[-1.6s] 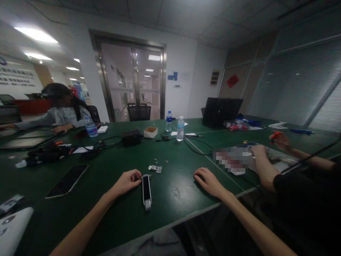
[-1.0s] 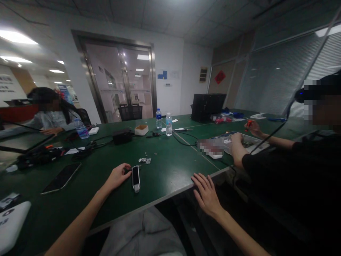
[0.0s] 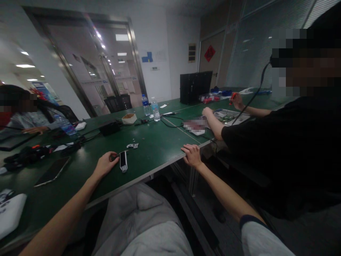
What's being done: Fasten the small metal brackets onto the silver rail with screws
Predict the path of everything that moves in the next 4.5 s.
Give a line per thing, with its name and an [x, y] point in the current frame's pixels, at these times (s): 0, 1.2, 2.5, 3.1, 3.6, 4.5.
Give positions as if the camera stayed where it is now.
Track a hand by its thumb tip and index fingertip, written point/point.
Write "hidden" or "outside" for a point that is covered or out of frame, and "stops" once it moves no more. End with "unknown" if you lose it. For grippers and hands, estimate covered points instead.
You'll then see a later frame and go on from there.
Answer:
right hand: [184, 155]/[181, 148] [190, 152]/[182, 150] [129, 154]/[126, 154] [131, 154]/[130, 154] stops

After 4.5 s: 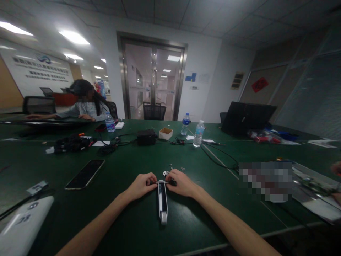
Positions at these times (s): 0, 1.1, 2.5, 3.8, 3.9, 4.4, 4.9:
right hand: [168, 185]/[167, 183] [187, 165]/[183, 163] [185, 169]/[182, 168] [183, 171]/[180, 170] [183, 171]/[180, 171] [180, 172]/[178, 172] [176, 172]/[175, 171]

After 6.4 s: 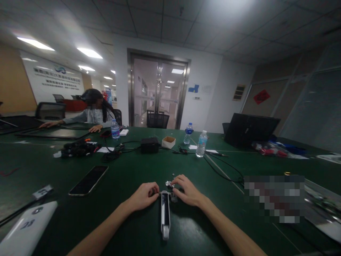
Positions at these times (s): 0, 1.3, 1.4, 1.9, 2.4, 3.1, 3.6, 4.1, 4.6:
small metal bracket: [169, 184] [155, 192] [153, 192] [153, 195] [155, 195] hidden hidden hidden hidden
left hand: [159, 195]/[159, 194] [159, 187]/[158, 186] [156, 186]/[156, 186] [155, 189]/[154, 189] [157, 189]/[156, 190] [157, 194]/[158, 194] [158, 194]/[159, 195] stops
right hand: [173, 191]/[170, 187] [170, 189]/[166, 189] [174, 188]/[171, 189] [174, 196]/[173, 197] [174, 195]/[173, 197] [175, 189]/[176, 190] [191, 180]/[190, 178] [184, 183]/[183, 183] [175, 195]/[171, 194]

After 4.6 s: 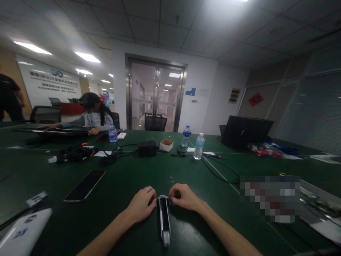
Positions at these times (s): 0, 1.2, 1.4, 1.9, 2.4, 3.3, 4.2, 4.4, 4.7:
left hand: [155, 199]/[157, 201] [156, 198]/[157, 199] [156, 197]/[157, 199] [157, 198]/[158, 197] [156, 196]/[158, 194] [158, 198]/[159, 198] stops
right hand: [173, 199]/[170, 198] [171, 197]/[167, 195] [171, 197]/[168, 195] [185, 185]/[182, 183] [181, 185]/[180, 188] [164, 197]/[163, 198] [172, 195]/[170, 197] [172, 197]/[169, 197] [173, 198]/[169, 198]

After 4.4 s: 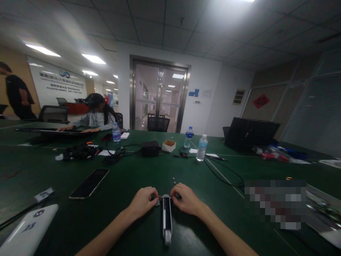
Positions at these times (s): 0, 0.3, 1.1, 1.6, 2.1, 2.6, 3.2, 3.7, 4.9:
right hand: [175, 198]/[172, 198] [175, 199]/[172, 198] [176, 200]/[172, 199] [176, 200]/[171, 199] [175, 200]/[171, 199] [175, 197]/[172, 194] [177, 186]/[175, 186] [176, 194]/[173, 195] [173, 197]/[172, 200]

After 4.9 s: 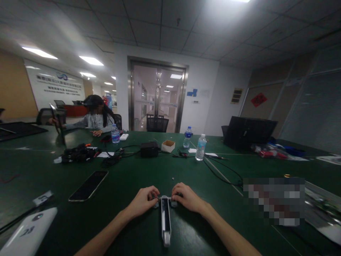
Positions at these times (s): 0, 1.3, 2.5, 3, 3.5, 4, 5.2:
small metal nut: [173, 178] [173, 178] [173, 178] [167, 184] [161, 190] [160, 192] hidden
left hand: [158, 199]/[160, 197] [158, 200]/[160, 197] [158, 199]/[160, 197] [158, 199]/[159, 195] [161, 192]/[162, 193] [162, 196]/[161, 194] [157, 200]/[157, 199]
right hand: [172, 197]/[172, 200] [174, 201]/[172, 198] [174, 190]/[173, 191] [174, 180]/[173, 180] [164, 193]/[161, 192] [162, 197]/[160, 193] [174, 201]/[174, 201]

